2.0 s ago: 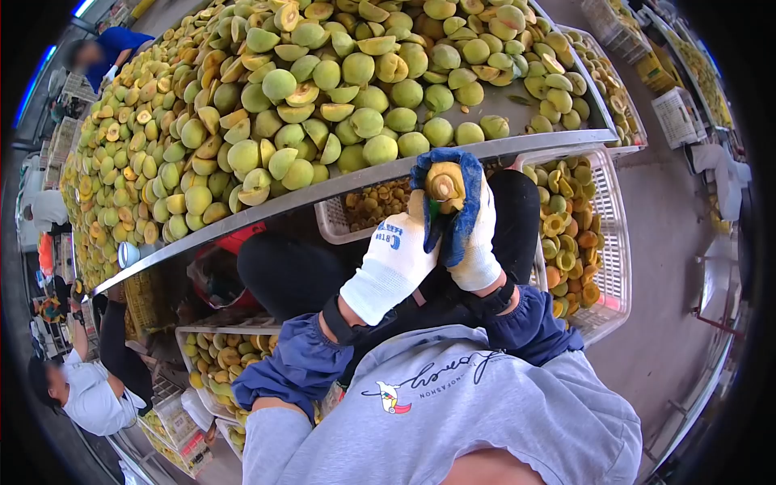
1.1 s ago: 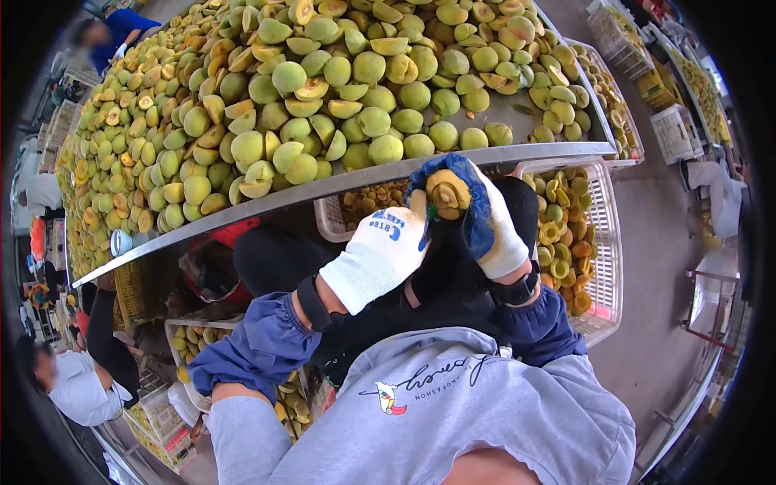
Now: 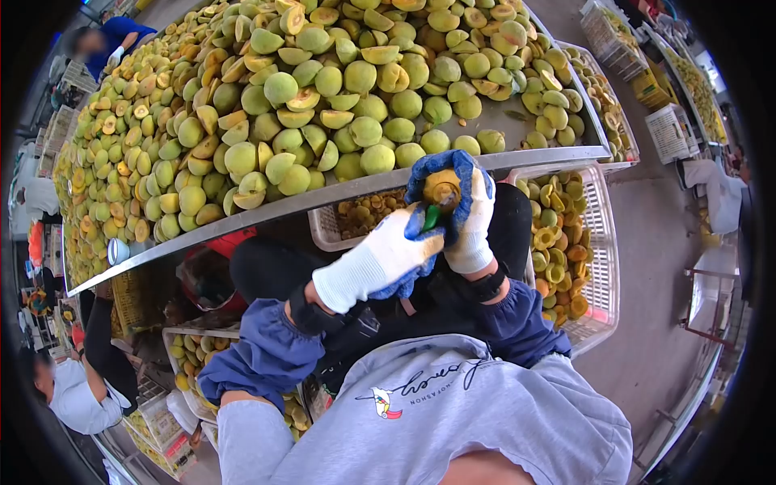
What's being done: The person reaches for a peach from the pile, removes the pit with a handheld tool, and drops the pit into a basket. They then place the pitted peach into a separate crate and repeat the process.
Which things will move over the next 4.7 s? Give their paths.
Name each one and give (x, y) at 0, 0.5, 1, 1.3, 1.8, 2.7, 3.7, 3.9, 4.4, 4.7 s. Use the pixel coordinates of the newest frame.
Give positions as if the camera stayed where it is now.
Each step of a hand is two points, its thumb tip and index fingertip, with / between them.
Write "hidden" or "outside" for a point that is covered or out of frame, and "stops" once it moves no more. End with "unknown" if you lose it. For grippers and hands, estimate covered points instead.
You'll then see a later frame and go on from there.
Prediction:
green-handled pitting tool: (432, 216) (425, 218) (409, 253) (390, 219) (392, 219) (402, 209) (374, 216) (384, 223) (419, 202) (418, 205)
yellow peach half: (443, 190) (432, 195) (409, 234) (403, 206) (410, 215) (449, 216) hidden hidden hidden hidden
yellow peach half: hidden hidden hidden hidden hidden hidden (443, 21) (460, 38) (451, 165) (443, 186)
left hand: (447, 234)/(439, 236) (435, 232)/(434, 244) (416, 262)/(409, 275) (389, 221)/(381, 235) (386, 234)/(379, 215) (404, 213)/(393, 213) (374, 228)/(367, 202) (384, 236)/(378, 214) (425, 229)/(411, 200) (423, 231)/(405, 194)
right hand: (476, 158)/(435, 164) (453, 154)/(424, 176) (421, 204)/(401, 223) (417, 183)/(398, 188) (423, 191)/(410, 193) (463, 193)/(448, 190) (437, 23)/(466, 8) (456, 58)/(470, 19) (443, 195)/(456, 136) (450, 196)/(449, 153)

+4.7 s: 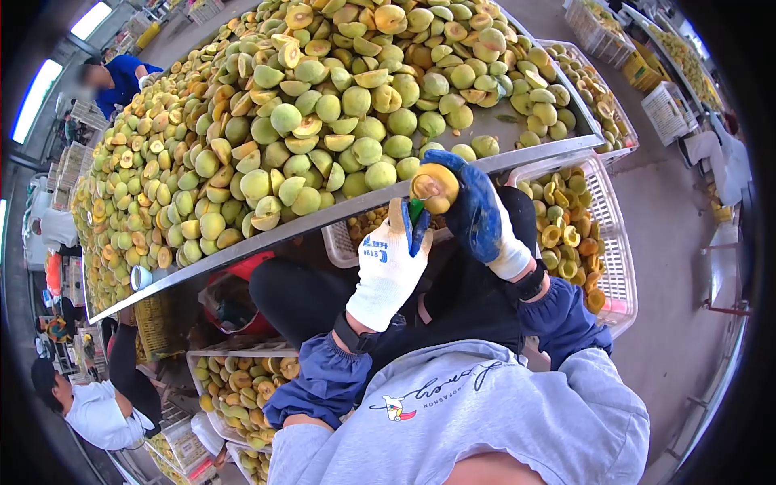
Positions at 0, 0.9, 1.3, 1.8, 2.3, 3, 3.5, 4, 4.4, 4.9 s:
green-handled pitting tool: (416, 210) (425, 227) (426, 229) (421, 230) (419, 228) (418, 253) (396, 261) (385, 255) (391, 250) (392, 240)
yellow peach half: (434, 188) (439, 207) (433, 206) (429, 205) (424, 206) (414, 232) (400, 241) (403, 238) (398, 234) (394, 225)
left hand: (423, 234)/(403, 201) (427, 247)/(415, 221) (430, 257)/(420, 225) (427, 266)/(426, 248) (427, 245)/(427, 251) (427, 275)/(428, 259) (406, 279)/(411, 275) (393, 265)/(395, 269) (402, 258)/(398, 266) (400, 250)/(402, 257)
right hand: (442, 196)/(437, 158) (460, 180)/(432, 183) (456, 179)/(432, 182) (443, 169)/(415, 183) (432, 164)/(411, 193) (421, 193)/(406, 220) (412, 205)/(399, 223) (398, 208)/(389, 221) (401, 206)/(395, 218) (404, 200)/(396, 206)

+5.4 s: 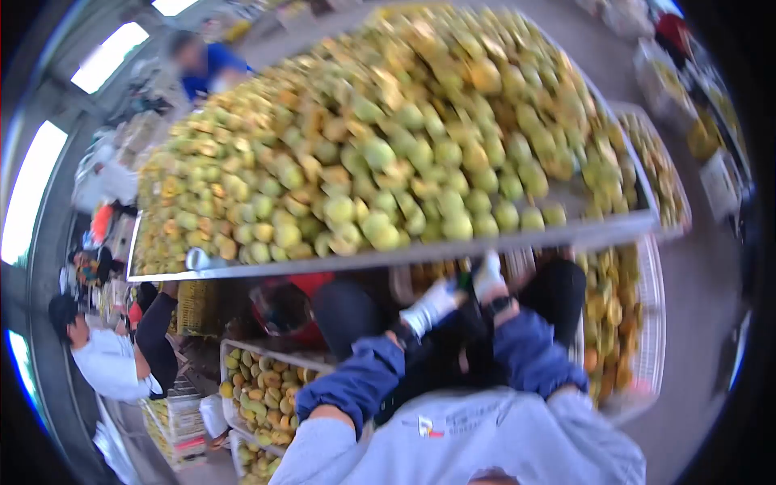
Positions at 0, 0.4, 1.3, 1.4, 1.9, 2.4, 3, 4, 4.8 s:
green-handled pitting tool: (462, 279) (449, 271) (451, 273) (458, 273) (449, 275) (441, 276) (445, 290) (476, 266) (472, 275)
yellow peach half: (473, 268) (484, 264) (492, 282) (498, 281) hidden hidden hidden hidden hidden
yellow peach half: hidden hidden hidden hidden hidden hidden (432, 271) (492, 247) (482, 256)
left hand: (468, 292)/(469, 283) (457, 283)/(448, 273) (447, 291)/(447, 276) (452, 290)/(452, 276) (452, 283)/(446, 274) (438, 288)/(435, 265) (442, 304)/(439, 283) (473, 283)/(467, 252) (464, 295)/(460, 278)
right hand: (483, 239)/(466, 238) (498, 243)/(480, 243) (506, 263)/(492, 261) (510, 260)/(494, 257) (619, 269)/(630, 254) (471, 174)/(461, 142) (457, 228)/(410, 242) (517, 220)/(481, 224) (495, 216)/(478, 229)

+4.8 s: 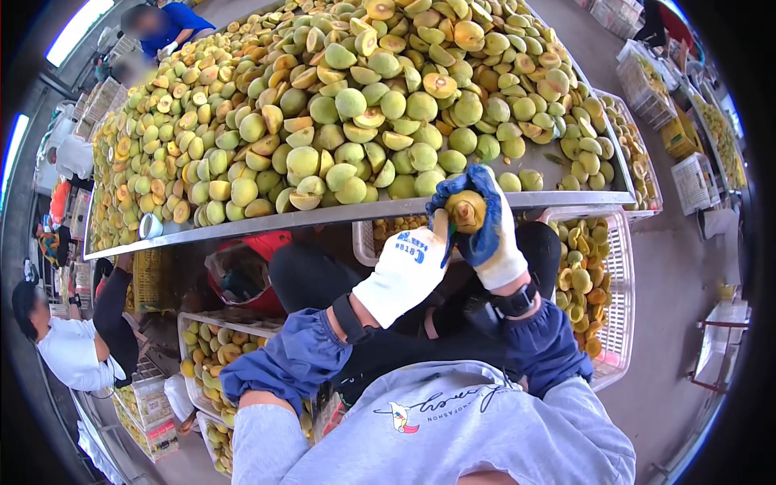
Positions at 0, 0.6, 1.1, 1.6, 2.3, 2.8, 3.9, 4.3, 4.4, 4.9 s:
green-handled pitting tool: (451, 233) (463, 233) (456, 225) (463, 223) (458, 236) (464, 241) (443, 255) (446, 258) (438, 262) (438, 258)
yellow peach half: (466, 211) (474, 211) (472, 203) (476, 201) (472, 211) (476, 213) (493, 242) (549, 242) hidden hidden
left hand: (443, 254)/(438, 236) (465, 263)/(457, 247) (471, 249)/(463, 244) (473, 248)/(470, 237) (466, 256)/(459, 246) (468, 261)/(467, 246) (454, 265)/(448, 268) (452, 270)/(447, 262) (446, 274)/(441, 268) (446, 268)/(437, 246)
right hand: (481, 169)/(462, 182) (495, 172)/(469, 186) (490, 171)/(465, 183) (505, 169)/(486, 181) (488, 173)/(465, 188) (492, 175)/(469, 191) (521, 230)/(502, 224) (554, 241)/(552, 226) (589, 252)/(591, 246) (476, 41)/(489, 20)

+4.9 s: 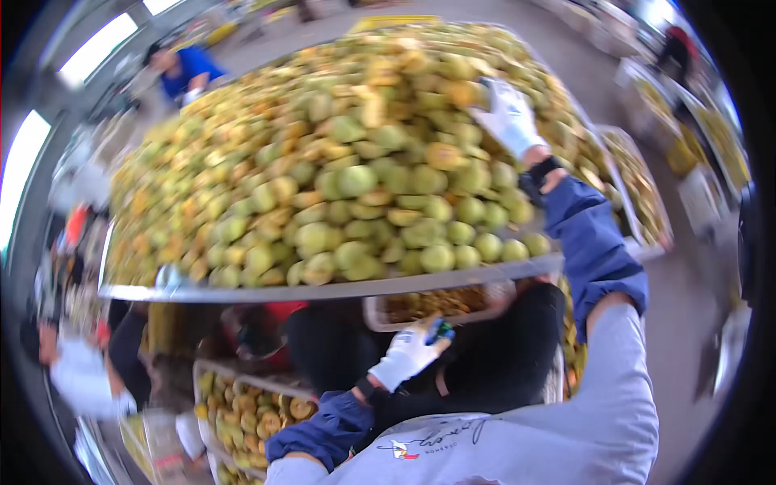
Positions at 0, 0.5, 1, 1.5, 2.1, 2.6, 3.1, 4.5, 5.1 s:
green-handled pitting tool: (444, 329) (420, 335) (439, 320) (453, 327) (463, 336) (464, 331) (464, 330) (431, 313) (438, 304)
orange-yellow peach half: (467, 95) (471, 128) (476, 293) (471, 318) (480, 327) (474, 317) (475, 313) (471, 301) (472, 314)
left hand: (451, 338)/(443, 317) (426, 350)/(418, 323) (446, 340)/(437, 321) (453, 345)/(445, 326) (459, 356)/(454, 335) (471, 356)/(468, 346) (468, 351)/(463, 339) (438, 321)/(429, 314) (440, 322)/(440, 302)
right hand: (477, 108)/(490, 82) (499, 147)/(496, 125) (505, 282)/(473, 267) (489, 313)/(475, 290) (493, 309)/(476, 298) (491, 309)/(475, 289) (491, 280)/(472, 289) (488, 285)/(474, 281) (485, 292)/(473, 290)

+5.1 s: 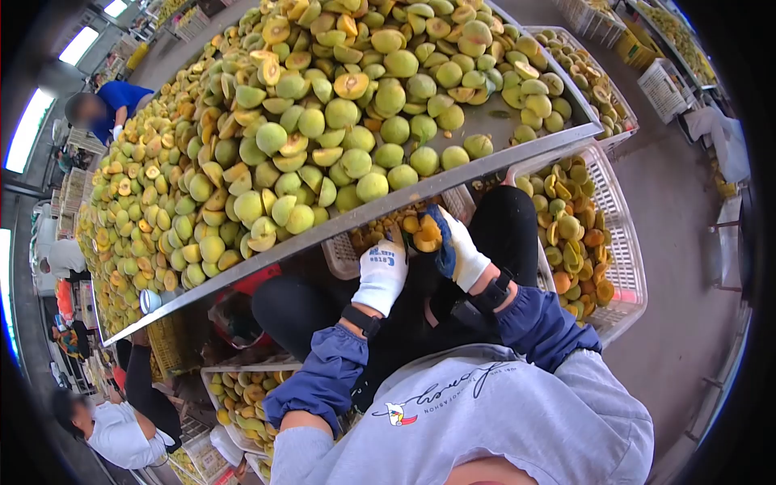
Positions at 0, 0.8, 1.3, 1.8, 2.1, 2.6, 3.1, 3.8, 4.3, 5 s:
green-handled pitting tool: (392, 234) (385, 232) (377, 251) (411, 224) (417, 234) (422, 239) (423, 253) (419, 261) (416, 271) (402, 251)
yellow-green peach half: hidden hidden (404, 63) (426, 203) (429, 215) (428, 221) (424, 233) (420, 242) (417, 252) (407, 238)
left hand: (399, 252)/(392, 232) (395, 239)/(384, 236) (381, 267)/(371, 245) (419, 244)/(398, 219) (420, 255)/(405, 231) (424, 263)/(409, 236) (431, 279)/(417, 243) (430, 281)/(426, 266) (429, 288)/(424, 282) (400, 258)/(400, 269)
right hand: (433, 208)/(421, 208) (458, 93)/(458, 62) (420, 60)/(401, 48) (455, 209)/(417, 166) (450, 194)/(417, 181) (440, 204)/(417, 194) (427, 207)/(412, 211) (419, 205)/(403, 223) (421, 219)/(405, 232) (417, 208)/(398, 218)

